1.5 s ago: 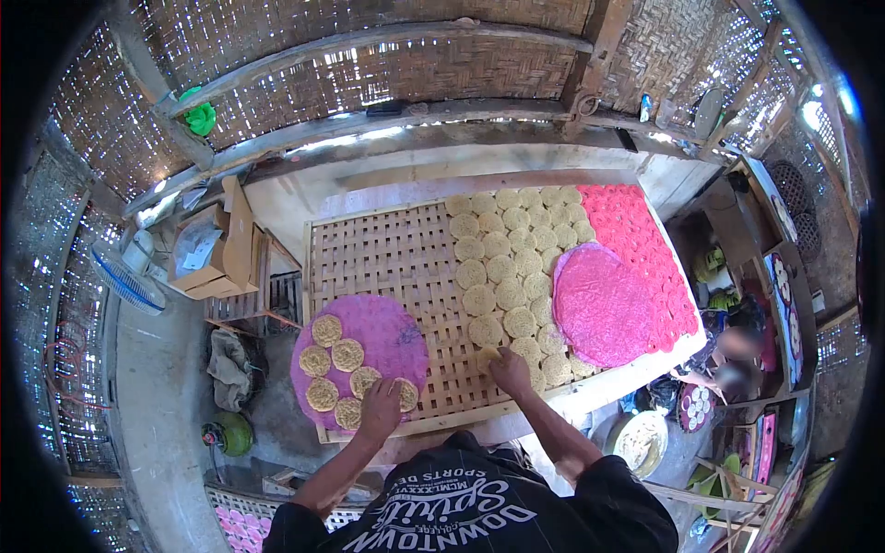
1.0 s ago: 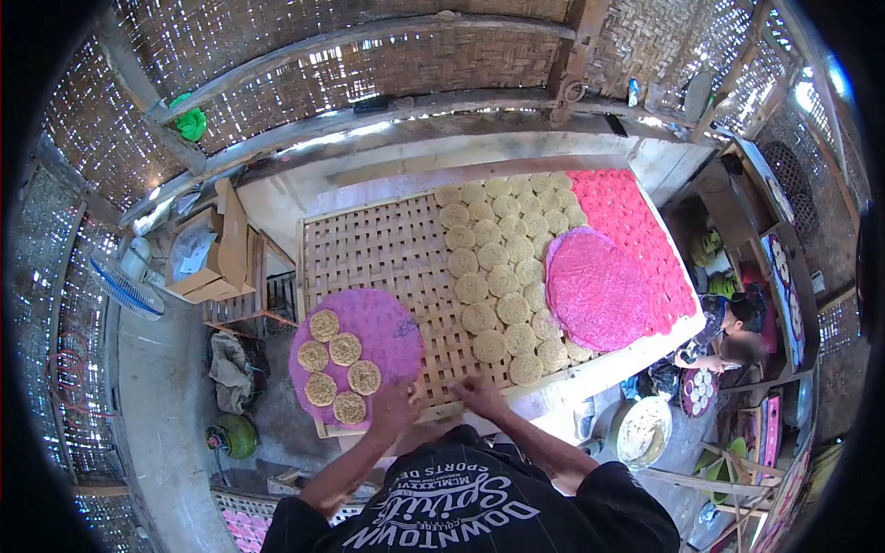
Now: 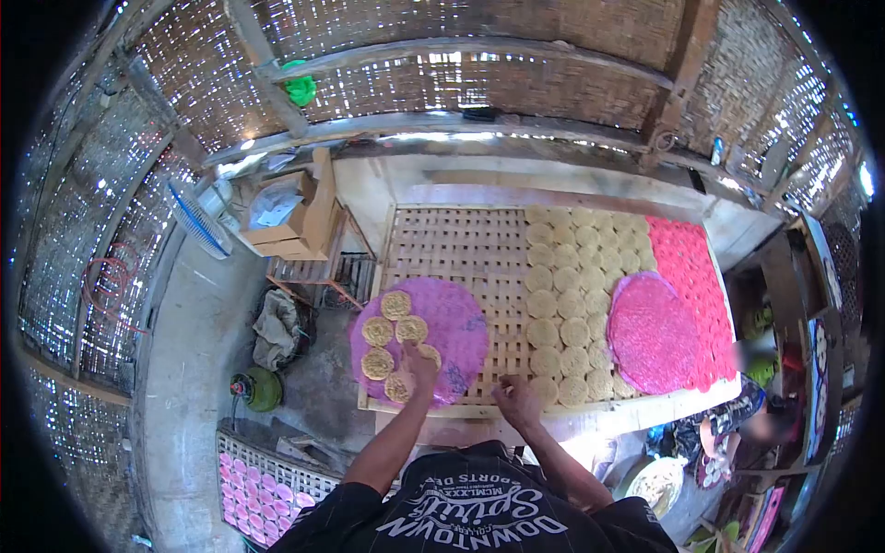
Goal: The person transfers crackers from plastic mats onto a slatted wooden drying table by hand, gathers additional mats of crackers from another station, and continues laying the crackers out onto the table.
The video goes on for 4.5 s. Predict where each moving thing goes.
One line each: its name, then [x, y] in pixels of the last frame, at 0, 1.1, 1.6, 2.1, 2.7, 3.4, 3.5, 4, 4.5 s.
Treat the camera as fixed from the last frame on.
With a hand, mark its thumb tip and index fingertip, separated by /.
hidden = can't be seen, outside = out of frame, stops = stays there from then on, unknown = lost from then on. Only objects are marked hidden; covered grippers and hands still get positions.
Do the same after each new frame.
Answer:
round yellow cracker: [426, 358] [504, 219] [510, 214] stops
round yellow cracker: [396, 304] [399, 300] [418, 296] [498, 244] [509, 234] stops
round yellow cracker: [411, 330] [411, 330] [411, 330] [430, 328] [435, 339] [493, 258] [489, 234] [483, 212] [486, 212]
round yellow cracker: [378, 330] [378, 330] [378, 330] [378, 330] [378, 330] [397, 323] [396, 325] [396, 326] [364, 305]
left hand: [423, 357]/[416, 347] [399, 306]/[387, 298] [417, 294]/[407, 290] [430, 325]/[424, 308] [436, 338]/[426, 330] [412, 333]/[397, 314] [406, 337]/[393, 317] [403, 339]/[398, 320] [357, 298]/[356, 296]
right hand: [494, 389]/[505, 379] [509, 212]/[510, 206] [502, 234]/[502, 234] [501, 245]/[503, 238] [475, 293]/[477, 291] [494, 248]/[491, 237] [489, 228]/[487, 216] [489, 203]/[488, 190] [447, 319]/[443, 308]

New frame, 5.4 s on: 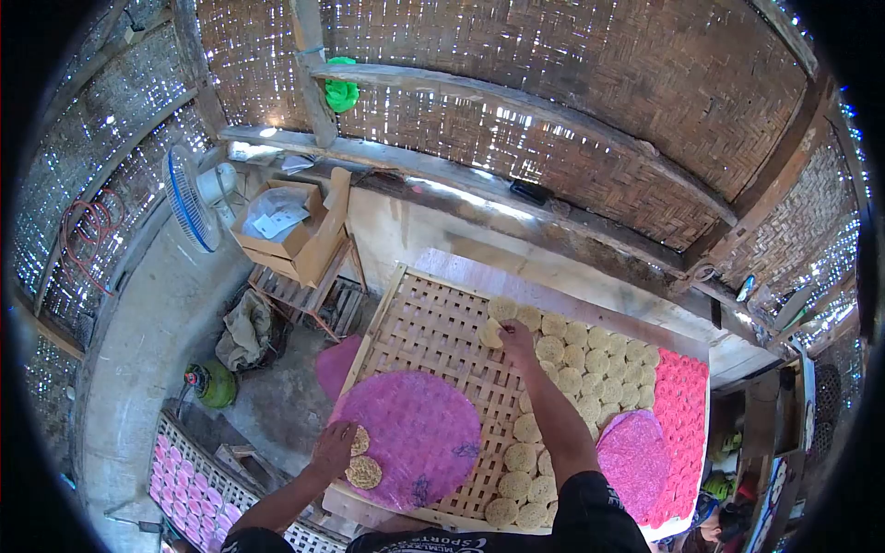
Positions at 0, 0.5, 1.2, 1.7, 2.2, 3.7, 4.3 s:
purple plastic mat: [407, 437] [403, 439] [405, 441] [405, 441] [405, 441] [399, 445] [442, 495]
round yellow cracker: [355, 440] [351, 457] [466, 409] [513, 369] stops
round yellow cracker: [364, 471] [364, 471] [364, 471] [367, 479] [352, 492] [489, 358] [489, 358]
left hand: [348, 450]/[354, 427] [346, 463]/[349, 449] [403, 470]/[410, 446] [366, 479]/[364, 468] [356, 503]/[354, 488] [335, 437]/[322, 421] [423, 485]/[427, 477]
right hand: [496, 330]/[501, 323] [434, 417]/[436, 400] [468, 407]/[468, 400] [518, 370]/[526, 359] [458, 429]/[462, 413] [460, 436]/[471, 426] [472, 460]/[511, 432]

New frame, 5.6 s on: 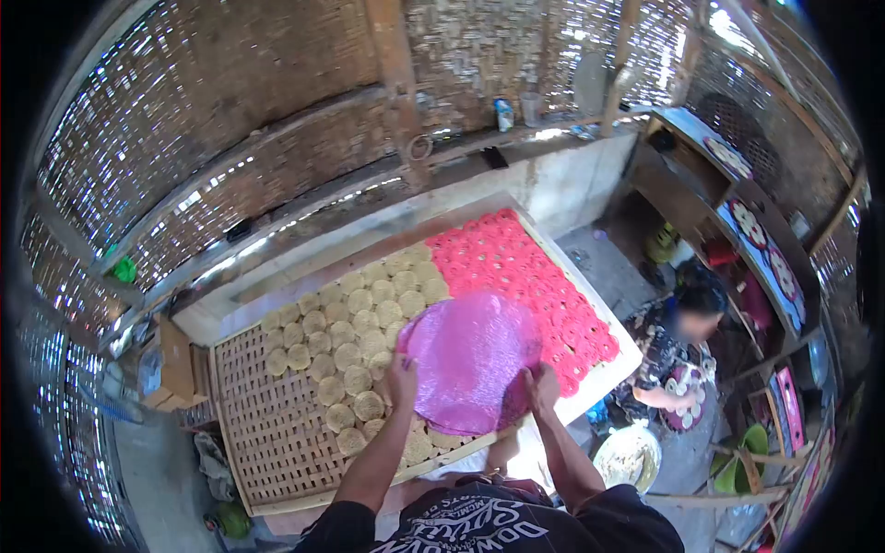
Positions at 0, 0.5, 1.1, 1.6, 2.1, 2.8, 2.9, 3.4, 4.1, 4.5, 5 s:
purple plastic mat: [469, 359] [468, 363] [522, 427] outside hidden hidden hidden hidden hidden hidden hidden
stack of pink plastic mats: [470, 423] [469, 374] [517, 443] outside hidden hidden hidden hidden hidden hidden hidden
left hand: [415, 364]/[409, 359] [414, 356]/[396, 342] [455, 437]/[448, 422] outside unknown
right hand: [524, 369]/[535, 369] [520, 371]/[537, 370] [566, 453]/[572, 441] outside unknown

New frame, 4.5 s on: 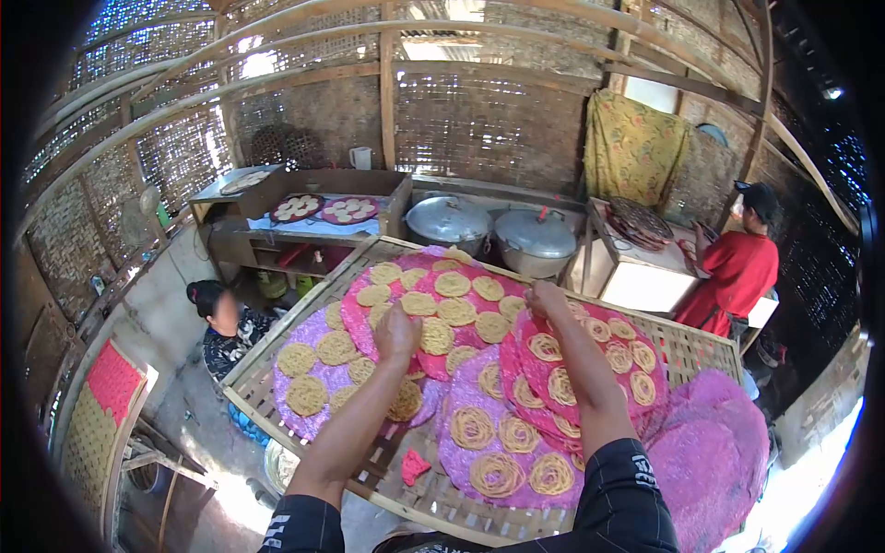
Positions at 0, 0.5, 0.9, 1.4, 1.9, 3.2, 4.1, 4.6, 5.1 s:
pink-red mat of crackers: [440, 310] [457, 311] [469, 300] [419, 230] [421, 315] [428, 266] [366, 365] stops
red mat of crackers: [366, 301] [366, 301] [366, 301] [366, 301] [417, 367] [420, 324] [360, 433] [366, 435] [367, 435]
purple mat of crackers: [346, 376] [346, 376] [346, 376] [346, 376] [346, 376] [346, 376] [346, 376] [346, 376] [317, 434]
round yellow cracker: [413, 278] [415, 280] [426, 272] [399, 165] [401, 268] [394, 220] [332, 314] stops
round yellow cracker: [452, 283] [451, 283] [452, 271] [444, 166] [436, 270] [430, 217] [373, 309] stops
round yellow cracker: [488, 288] [489, 286] [487, 272] [475, 193] [463, 291] [459, 220] [405, 324] stops
left hand: [417, 318]/[401, 304] [426, 301]/[417, 294] [416, 282]/[415, 284] [331, 186]/[328, 189] [350, 295]/[343, 296] [347, 213]/[342, 221] [281, 337]/[280, 339] [294, 377]/[274, 371] [279, 359]/[271, 364]
right hand: [527, 293]/[534, 295] [530, 281]/[533, 280] [524, 266]/[525, 266] [488, 167]/[491, 170] [484, 282]/[491, 280] [472, 198]/[478, 199] [422, 304]/[428, 307] [430, 330]/[449, 325] [429, 318]/[432, 324]

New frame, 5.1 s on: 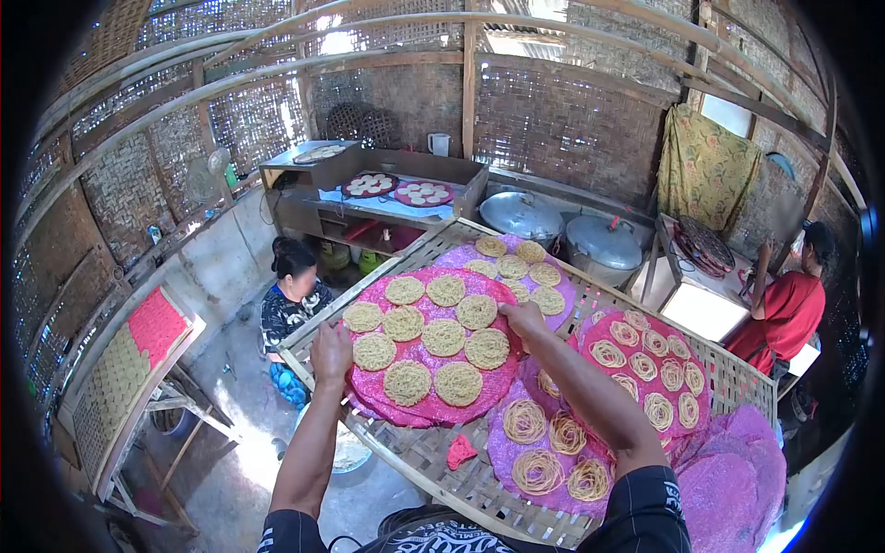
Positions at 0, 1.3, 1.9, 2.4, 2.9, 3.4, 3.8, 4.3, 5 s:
pink-red mat of crackers: [430, 343] [500, 295] [505, 296] [506, 296] [506, 297] [506, 275] [404, 289] [207, 519] [124, 499]
red mat of crackers: [419, 413] [489, 334] [490, 337] [487, 336] [485, 336] [484, 330] [270, 498] hidden [121, 532]
purple mat of crackers: [366, 405] [461, 343] [462, 345] [456, 343] [455, 343] hidden hidden hidden hidden
round yellow cracker: [404, 289] [492, 243] [490, 244] [490, 244] [489, 244] [483, 226] [308, 217] [138, 501] [92, 487]
round yellow cracker: [445, 289] [524, 253] [524, 254] [524, 254] [523, 254] [519, 230] [390, 195] [154, 478] [98, 471]
round yellow cracker: [476, 311] [546, 275] [547, 276] [547, 276] [548, 275] [546, 236] [451, 187] [168, 481] [102, 465]
left hand: [343, 326]/[333, 329] [439, 262]/[425, 263] [450, 259]/[432, 253] [455, 253]/[437, 247] [448, 243]/[432, 249] [437, 207]/[432, 215] [207, 217]/[236, 248] [132, 527]/[147, 533] unknown
right hand: [501, 307]/[502, 313] [566, 285]/[577, 289] [562, 279]/[571, 284] [565, 279]/[572, 282] [567, 279]/[572, 284] [569, 229]/[568, 232] [499, 166]/[488, 163] [165, 475]/[164, 472] [96, 453]/[97, 456]

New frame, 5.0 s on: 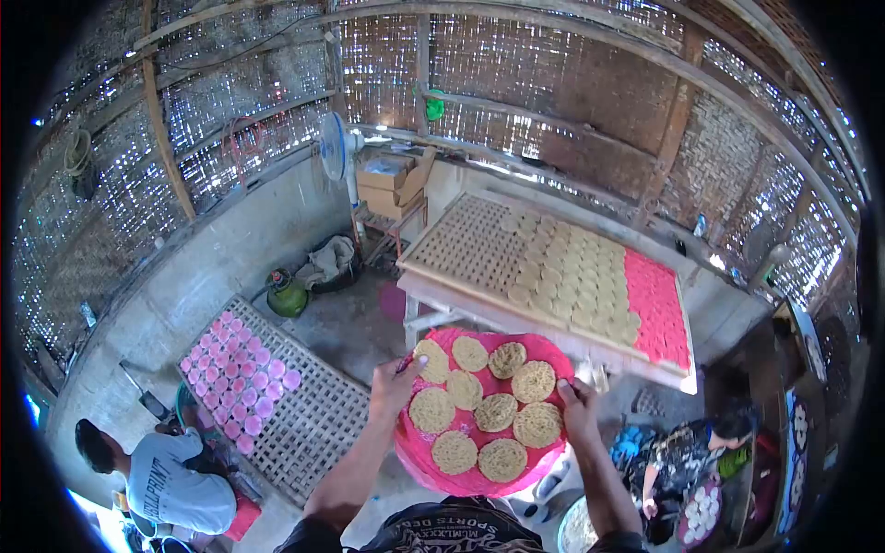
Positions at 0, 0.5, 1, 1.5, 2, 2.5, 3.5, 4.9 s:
pink-red mat of crackers: [484, 411] [468, 278] [460, 266] [461, 274] stops
red mat of crackers: [456, 484] [452, 313] hidden hidden hidden hidden hidden hidden
round yellow cracker: [469, 354] [463, 234] [464, 228] [465, 223] [493, 215] [501, 202] stops
round yellow cracker: [507, 359] [488, 245] [483, 246] [483, 246] [483, 246] [483, 246] [496, 213] [496, 200]
round yellow cracker: [534, 380] [503, 260] [490, 262] [490, 262] [490, 262] [490, 262] [490, 262] [491, 237]
left hand: [422, 360]/[423, 364] [430, 230]/[426, 240] [426, 224]/[421, 220] [457, 226]/[465, 220] [488, 211]/[487, 210] [495, 200]/[495, 196] [491, 208]/[490, 209] [487, 224]/[485, 224]
right hand: [562, 382]/[555, 382] [522, 253]/[516, 256] [503, 247]/[508, 245] [468, 232]/[468, 226] [497, 214]/[499, 217] [508, 202]/[512, 199] [499, 208]/[501, 208] [500, 218]/[497, 224]

